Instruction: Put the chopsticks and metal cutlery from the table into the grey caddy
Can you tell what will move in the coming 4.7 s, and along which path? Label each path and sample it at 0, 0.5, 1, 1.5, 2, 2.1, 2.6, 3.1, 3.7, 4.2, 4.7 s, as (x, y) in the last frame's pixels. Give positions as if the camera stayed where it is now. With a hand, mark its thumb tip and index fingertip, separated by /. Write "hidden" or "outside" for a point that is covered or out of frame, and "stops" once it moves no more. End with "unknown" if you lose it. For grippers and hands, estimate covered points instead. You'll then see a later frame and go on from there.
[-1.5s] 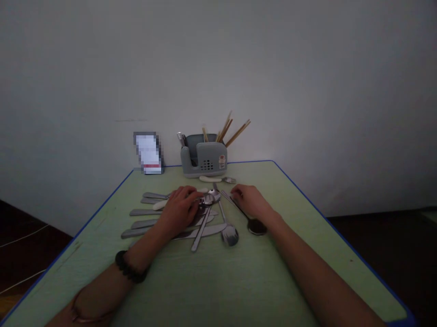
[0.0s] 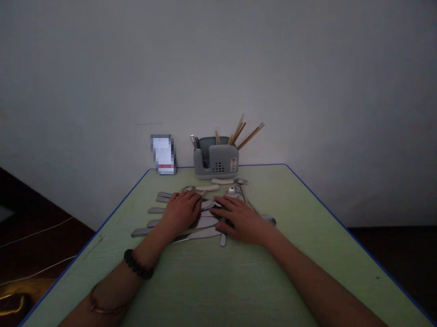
large steel table knife: (188, 237) (194, 235) (194, 241) (198, 240) (207, 240) (217, 243) (202, 246) (201, 245) (200, 249) stops
steel table knife: (174, 227) (181, 227) (187, 231) (194, 232) (183, 225) (183, 225) (183, 225) (186, 229) (191, 234) stops
steel table knife: (182, 221) (189, 220) (195, 219) hidden hidden hidden (205, 220) (205, 218) (208, 223) stops
steel table knife: (174, 211) (188, 197) stops
small steel spoon: hidden hidden hidden hidden hidden hidden (226, 195) (224, 195) (238, 182) (216, 203) (219, 202)
left hand: (199, 201)/(200, 197) (211, 216)/(212, 196) (213, 215)/(214, 197) (220, 234)/(222, 204) (223, 235)/(230, 223) (223, 246)/(232, 228) (218, 227)/(229, 222) (219, 222)/(226, 210) (220, 225)/(228, 208) (205, 192)/(204, 182) (211, 200)/(214, 199)
right hand: (218, 222)/(211, 207) (235, 205)/(234, 194) (235, 201)/(239, 187) (237, 202)/(240, 191) (239, 200)/(241, 196) (239, 201)/(241, 197) (239, 200)/(240, 197) (240, 197)/(239, 195) (239, 190)/(241, 197) (227, 211)/(227, 215) (231, 199)/(228, 196)

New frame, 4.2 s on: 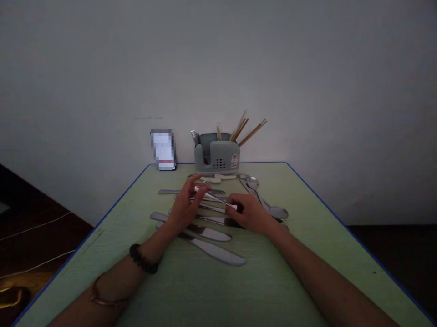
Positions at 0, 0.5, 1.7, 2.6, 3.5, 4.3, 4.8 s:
small steel spoon: (217, 199) (220, 198) (216, 200) (218, 199) (220, 189) (202, 124) (202, 142)
left hand: (206, 188)/(205, 179) (212, 196)/(215, 195) (209, 198)/(208, 199) (212, 200)/(213, 189) (208, 192)/(206, 195) (202, 192)/(205, 190) (201, 194)/(206, 194)
right hand: (228, 207)/(228, 211) (232, 195)/(229, 193) (256, 191)/(262, 188) (224, 203)/(224, 200) (240, 180)/(235, 180) (206, 100)/(212, 110) (191, 130)/(196, 131)

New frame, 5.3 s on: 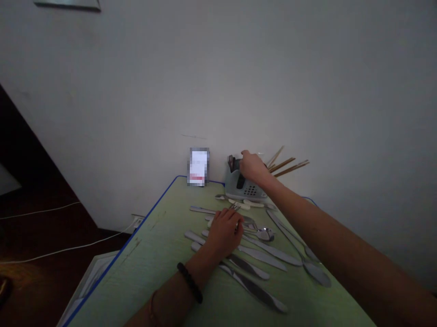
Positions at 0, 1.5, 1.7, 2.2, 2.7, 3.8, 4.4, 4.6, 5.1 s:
steel table knife: (220, 213) (220, 213) (220, 213) (225, 219) (224, 229) (236, 240) stops
long steel spoon: (297, 249) (297, 249) (301, 247) (325, 251) stops
round-bowled steel spoon: (254, 232) (255, 235) (254, 236) (255, 239) (255, 239) (269, 230) (268, 240) (264, 233) (260, 229)
left hand: (239, 223)/(243, 223) (240, 224)/(239, 214) (237, 227)/(237, 216) (239, 223)/(237, 220) (236, 219)/(240, 215) (246, 235)/(242, 235) (249, 235)/(244, 234) (242, 225)/(240, 225) (246, 232)/(245, 224)
right hand: (242, 161)/(240, 157) (271, 232)/(261, 225) (281, 230)/(267, 220) (262, 240)/(261, 230) (261, 240)/(260, 238) (278, 226)/(273, 222) (277, 222)/(273, 222) (277, 219)/(273, 222) (266, 235)/(263, 223)

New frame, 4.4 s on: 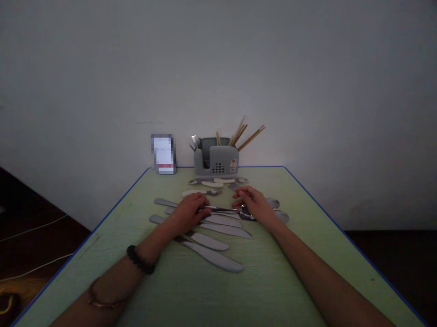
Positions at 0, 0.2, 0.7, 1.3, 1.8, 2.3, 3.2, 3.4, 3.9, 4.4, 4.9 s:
long steel spoon: (257, 196) (257, 196) (257, 196) (257, 196) (249, 195) (249, 194) (249, 192) (253, 191) (254, 207) (234, 147) (199, 129)
long steel spoon: (262, 206) (262, 206) (262, 206) (262, 206) (262, 205) hidden hidden hidden hidden (259, 221) (259, 221)
round-bowled steel spoon: (227, 209) (224, 204) (219, 201) (219, 196) (221, 199) (222, 203) stops
white-handled fork: (202, 193) (202, 193) hidden hidden (206, 194) (209, 194) (211, 197) (212, 197) stops
left hand: (211, 209)/(208, 209) (205, 201)/(204, 201) (209, 206)/(210, 200) (207, 206)/(210, 198) (203, 201)/(202, 188) (198, 197)/(199, 193) (201, 201)/(202, 195) stops
right hand: (239, 191)/(236, 192) (238, 188)/(236, 192) (230, 206)/(228, 195) (233, 204)/(230, 196) (237, 198)/(237, 184) (249, 192)/(245, 190) (257, 194)/(254, 194) (252, 195)/(246, 189) (253, 202)/(251, 204) (233, 141)/(232, 133) (201, 123)/(196, 120)

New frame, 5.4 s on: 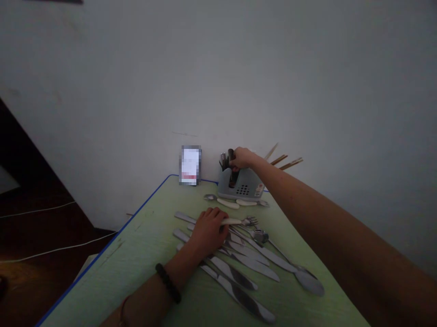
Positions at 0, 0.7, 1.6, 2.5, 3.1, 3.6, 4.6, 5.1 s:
long steel spoon: (288, 263) (288, 263) (290, 255) (280, 245) (271, 224) (275, 221) (267, 218) (268, 215)
left hand: (226, 224)/(227, 220) (227, 225)/(228, 220) (231, 223)/(233, 216) (231, 227)/(237, 224) (245, 251)/(250, 223) (243, 233)/(244, 225) (235, 233)/(235, 221) (231, 227)/(232, 221)
right hand: (230, 168)/(232, 162) (229, 164)/(226, 163) (269, 219)/(265, 212) (277, 232)/(277, 241) (271, 216)/(273, 222) (269, 222)/(268, 221) (290, 215)/(289, 215) (289, 215)/(288, 215)

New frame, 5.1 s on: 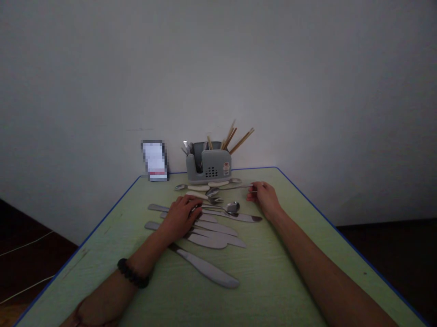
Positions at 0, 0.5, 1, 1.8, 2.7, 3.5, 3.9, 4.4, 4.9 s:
steel table knife: (206, 233) (205, 236) (204, 241) (204, 242) stops
slim steel table knife: (227, 215) (227, 215) (227, 223) (228, 226) stops
long steel spoon: (234, 188) (227, 193) (227, 195) (234, 179) (189, 144) (190, 148) stops
round-bowled steel spoon: (219, 207) (219, 207) (219, 207) (219, 207) (219, 207) (219, 207) (216, 210) (213, 214) (215, 207)
right hand: (253, 184)/(251, 184) (242, 192)/(241, 195) (239, 196)/(241, 197) (246, 164)/(245, 172) (177, 127)/(180, 133) (176, 140)/(177, 133) (213, 190)/(203, 182) (221, 210)/(218, 205) (225, 203)/(225, 200)

